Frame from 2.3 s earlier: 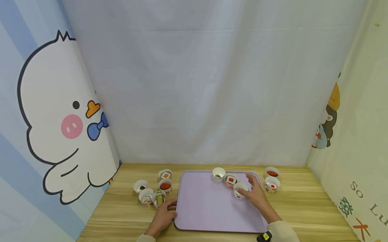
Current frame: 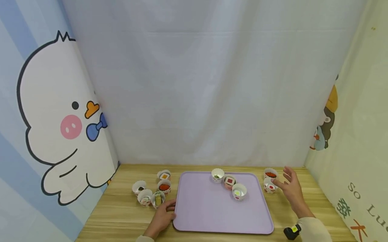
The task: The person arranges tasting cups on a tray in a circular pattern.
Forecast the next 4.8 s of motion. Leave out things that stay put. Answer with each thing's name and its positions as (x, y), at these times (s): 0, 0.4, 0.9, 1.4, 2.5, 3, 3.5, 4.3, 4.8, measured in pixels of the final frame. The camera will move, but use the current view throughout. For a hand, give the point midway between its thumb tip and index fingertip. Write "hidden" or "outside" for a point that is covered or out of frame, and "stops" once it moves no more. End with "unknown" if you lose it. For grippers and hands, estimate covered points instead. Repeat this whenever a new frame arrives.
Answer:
white paper cup with red-centered sushi roll: (270, 186) (270, 186) (270, 185) (271, 185) (274, 186) (280, 183) (284, 181) (279, 187) (268, 196)
right hand: (272, 170) (269, 176) (265, 180) (264, 180) (265, 181) (271, 178) (275, 177) (271, 183) (260, 191)

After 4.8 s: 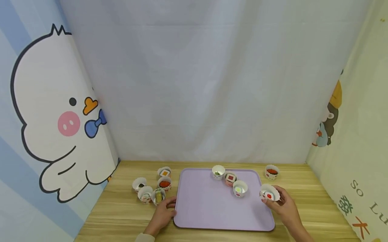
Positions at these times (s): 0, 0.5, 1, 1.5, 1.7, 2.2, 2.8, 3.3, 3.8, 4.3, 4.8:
white paper cup with red-centered sushi roll: (269, 194) (258, 201) (250, 201) (244, 201) (243, 202) (240, 202) stops
right hand: (261, 188) (250, 195) (243, 196) (238, 197) (236, 197) (235, 197) (239, 197) (247, 192) (254, 184) (256, 176) (262, 168)

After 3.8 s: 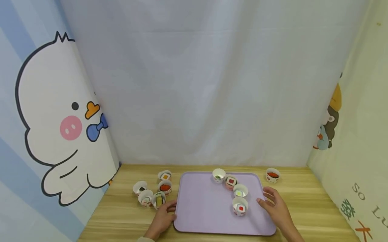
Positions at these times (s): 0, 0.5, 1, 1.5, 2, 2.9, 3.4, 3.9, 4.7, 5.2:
right hand: (254, 187) (257, 179) (262, 171) (268, 164) (272, 159) (269, 165) (268, 168) stops

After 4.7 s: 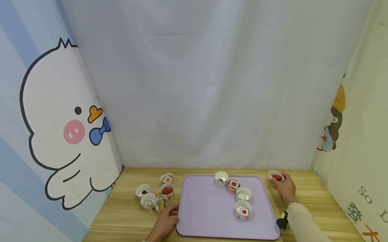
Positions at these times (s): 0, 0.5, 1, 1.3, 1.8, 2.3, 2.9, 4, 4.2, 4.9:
white paper cup with orange roe sushi: (276, 178) (278, 176) (285, 176) (286, 176) (280, 180) (271, 185) (258, 198) (242, 219) (241, 220) (237, 224)
right hand: (268, 174) (269, 172) (276, 171) (277, 171) (270, 175) (262, 180) (249, 193) (234, 211) (232, 213) (229, 217)

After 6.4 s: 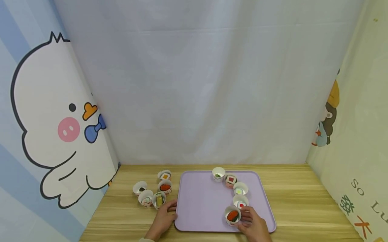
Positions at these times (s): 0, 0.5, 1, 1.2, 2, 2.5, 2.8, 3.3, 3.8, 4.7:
left hand: (177, 203) (177, 203) (177, 203) (177, 203) (176, 203) (177, 203) (177, 203) (177, 203) (171, 196) (142, 194)
right hand: (233, 212) (242, 203) (253, 194) (256, 192) (265, 195) (262, 197) stops

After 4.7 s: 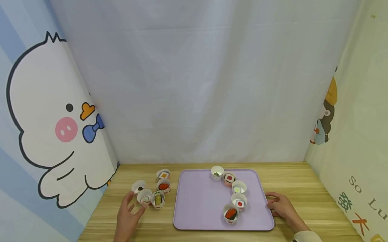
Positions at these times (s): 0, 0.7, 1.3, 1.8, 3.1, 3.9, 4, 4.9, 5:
white paper cup with pale pink-centered sushi roll: (144, 197) (145, 197) (145, 196) (144, 197) (157, 183) (194, 193) (196, 195) (212, 212) (212, 212)
left hand: (141, 193) (143, 196) (147, 192) (146, 192) (159, 178) (193, 188) (196, 190) (209, 206) (210, 207)

